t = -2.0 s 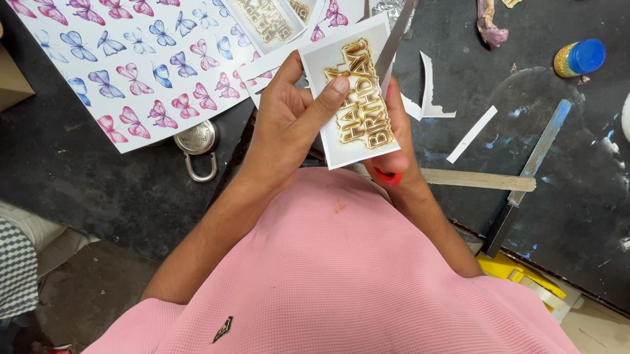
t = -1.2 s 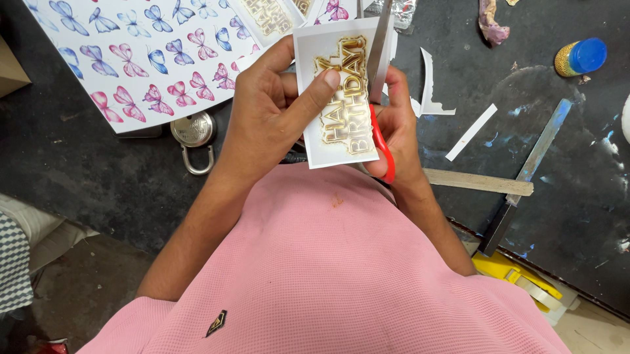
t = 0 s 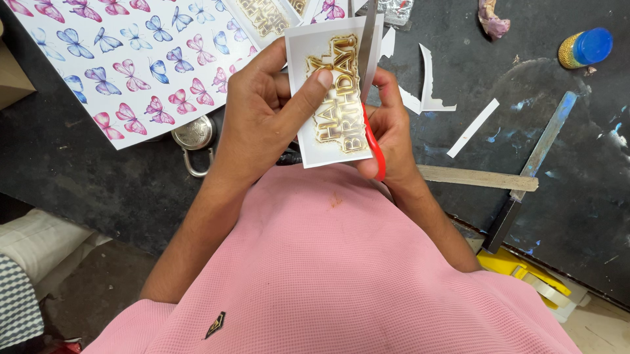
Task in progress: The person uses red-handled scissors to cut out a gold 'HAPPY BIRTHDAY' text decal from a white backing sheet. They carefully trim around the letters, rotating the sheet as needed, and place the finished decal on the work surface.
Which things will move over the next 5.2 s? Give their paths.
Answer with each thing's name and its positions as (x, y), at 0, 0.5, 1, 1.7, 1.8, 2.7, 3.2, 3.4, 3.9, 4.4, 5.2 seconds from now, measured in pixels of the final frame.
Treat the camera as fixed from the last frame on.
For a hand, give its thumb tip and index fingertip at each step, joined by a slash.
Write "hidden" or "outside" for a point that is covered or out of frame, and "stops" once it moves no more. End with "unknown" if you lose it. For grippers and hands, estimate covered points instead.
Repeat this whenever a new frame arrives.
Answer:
red-handled scissors: (363, 96) (359, 98) (358, 94) (369, 97) (370, 99) (369, 97) (368, 98) (377, 91) (379, 94) (414, 88) (411, 92)
gold HAPPY BIRTHDAY decal on white sheet: (333, 94) (328, 94) (329, 93) (336, 97) (338, 100) (334, 102) (332, 105) (349, 106) (357, 119) (392, 110) (389, 106)
left hand: (325, 78)/(325, 44) (318, 77)/(319, 43) (320, 74)/(319, 36) (330, 79)/(306, 13) (331, 82)/(310, 13) (329, 85)/(312, 4) (327, 89)/(307, 5) (338, 88)/(314, 20) (350, 95)/(325, 28) (389, 93)/(355, 37) (382, 88)/(354, 32)
right hand: (351, 157)/(361, 71) (356, 164)/(355, 75) (356, 161)/(344, 87) (383, 155)/(371, 69) (386, 157)/(373, 69) (394, 160)/(369, 70) (387, 162)/(372, 69) (398, 164)/(372, 59) (415, 168)/(368, 60) (451, 166)/(393, 59) (417, 147)/(390, 65)

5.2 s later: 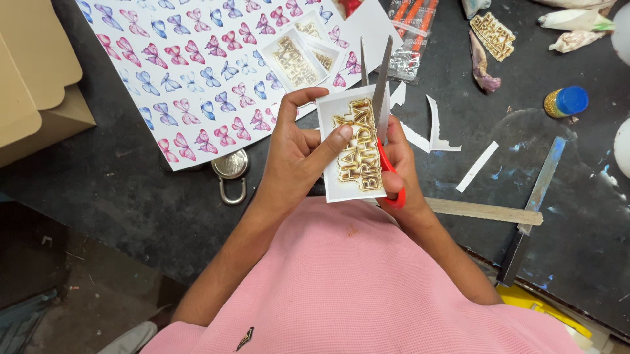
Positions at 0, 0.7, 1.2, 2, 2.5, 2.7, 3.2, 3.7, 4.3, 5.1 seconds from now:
red-handled scissors: (380, 134) (357, 132) (346, 132) (331, 126) (327, 106) (328, 104) (317, 107) (316, 107) (317, 113) (313, 114)
gold HAPPY BIRTHDAY decal on white sheet: (355, 144) (329, 142) (314, 145) (290, 142) (284, 129) (289, 131) (275, 138) (252, 132) (251, 133) (257, 134)
left hand: (343, 130)/(324, 95) (314, 124)/(298, 98) (301, 130)/(284, 102) (278, 126)/(261, 97) (275, 117)/(253, 83) (278, 115)/(255, 84) (284, 169)/(230, 107) (249, 151)/(204, 115) (244, 152)/(207, 124) (251, 151)/(225, 126)
right hand: (378, 173)/(369, 116) (375, 184)/(358, 122) (369, 178)/(345, 118) (344, 179)/(334, 108) (352, 164)/(332, 93) (359, 159)/(332, 94) (341, 150)/(321, 97) (340, 146)/(317, 102) (336, 157)/(317, 109) (357, 148)/(313, 121)

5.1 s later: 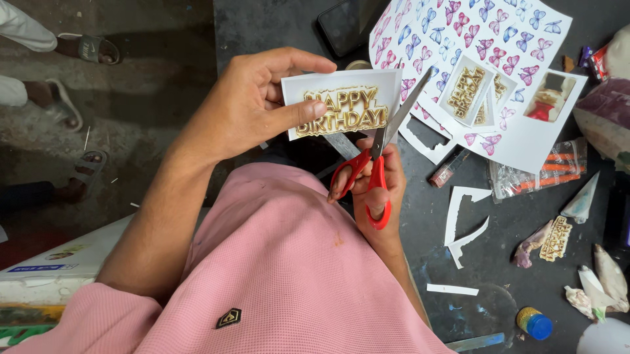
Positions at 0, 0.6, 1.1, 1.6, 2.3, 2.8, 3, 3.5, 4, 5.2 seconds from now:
red-handled scissors: (379, 144) (366, 141) (385, 122) (481, 121) (370, 80) (315, 93) (298, 96) (270, 101) (265, 111) (262, 121)
gold HAPPY BIRTHDAY decal on white sheet: (342, 105) (325, 100) (338, 83) (460, 87) (331, 48) (278, 66) (262, 74) (233, 89) (227, 98) (227, 106)
left hand: (323, 109)/(331, 70) (308, 100)/(316, 61) (230, 73)/(231, 71) (9, 133)/(16, 129) outside unknown
right hand: (384, 200)/(363, 143) (361, 187)/(349, 146) (371, 162)/(371, 127) (470, 99)/(465, 102) (352, 101)/(363, 84) (299, 119)/(308, 101) (286, 128)/(294, 108) (265, 138)/(272, 112) (261, 153)/(265, 124) (257, 165)/(255, 130)

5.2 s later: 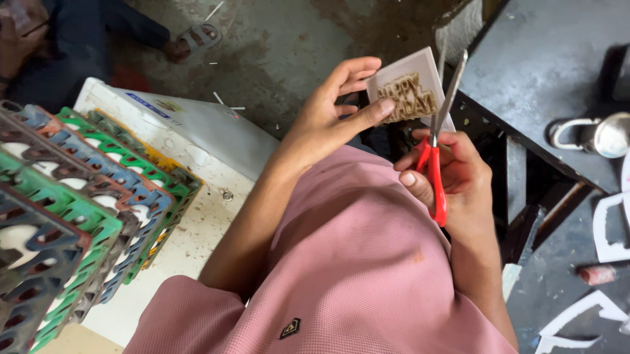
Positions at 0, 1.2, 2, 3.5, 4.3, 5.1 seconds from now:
red-handled scissors: (435, 133) (462, 140) (460, 142) (438, 145) (433, 145) (443, 143)
gold HAPPY BIRTHDAY decal on white sheet: (406, 92) (423, 106) (418, 109) (406, 85) (403, 86) (412, 89)
left hand: (385, 108)/(375, 67) (419, 111)/(413, 79) (419, 119)/(423, 72) (399, 77)/(382, 57) (400, 79)/(386, 60) (408, 84)/(393, 60)
right hand: (402, 176)/(417, 134) (457, 185)/(431, 145) (448, 182)/(431, 144) (425, 198)/(415, 154) (422, 200)/(411, 155) (447, 199)/(415, 152)

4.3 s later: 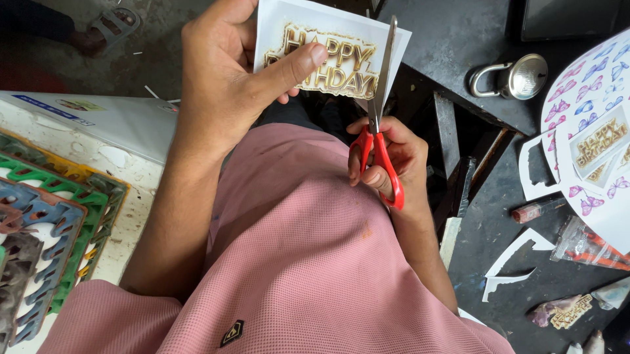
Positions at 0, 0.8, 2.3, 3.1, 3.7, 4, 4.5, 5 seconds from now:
red-handled scissors: (374, 116) (384, 113) (385, 106) (383, 105) (382, 110) (379, 111) (371, 115) (372, 110)
gold HAPPY BIRTHDAY decal on white sheet: (328, 55) (338, 56) (339, 53) (337, 49) (338, 44) stops
left hand: (321, 47)/(304, 26) (332, 51)/(312, 24) (332, 50)/outside (339, 47)/outside (369, 94)/(369, 79) (360, 87)/(351, 40) (353, 95)/(355, 67) (352, 80)/(335, 25)
right hand: (369, 178)/(356, 129) (392, 175)/(359, 125) (378, 165)/(360, 118) (377, 166)/(360, 119) (370, 168)/(360, 122) (373, 175)/(358, 124) (363, 175)/(353, 123) (360, 170)/(355, 118)

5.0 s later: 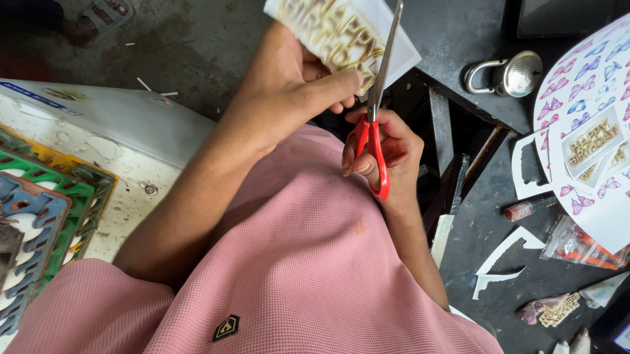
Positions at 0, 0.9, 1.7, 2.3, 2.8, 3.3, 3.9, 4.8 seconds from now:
red-handled scissors: (373, 106) (369, 110) (370, 112) (367, 111) (364, 111) (372, 116) (378, 120) (385, 119)
gold HAPPY BIRTHDAY decal on white sheet: (340, 34) (379, 42) (381, 45) (378, 43) (373, 44) (382, 48) (380, 51) (371, 55)
left hand: (355, 74)/(340, 19) (357, 71)/outside (360, 77)/outside (361, 72)/outside (354, 50)/(333, 40) (371, 62)/(365, 33) (375, 68)/(366, 41) (373, 77)/(370, 28)
right hand: (361, 165)/(355, 114) (364, 171)/(350, 123) (363, 172)/(351, 127) (357, 170)/(350, 122) (351, 174)/(346, 122) (368, 178)/(349, 126) (384, 179)/(352, 125) (398, 178)/(367, 118)

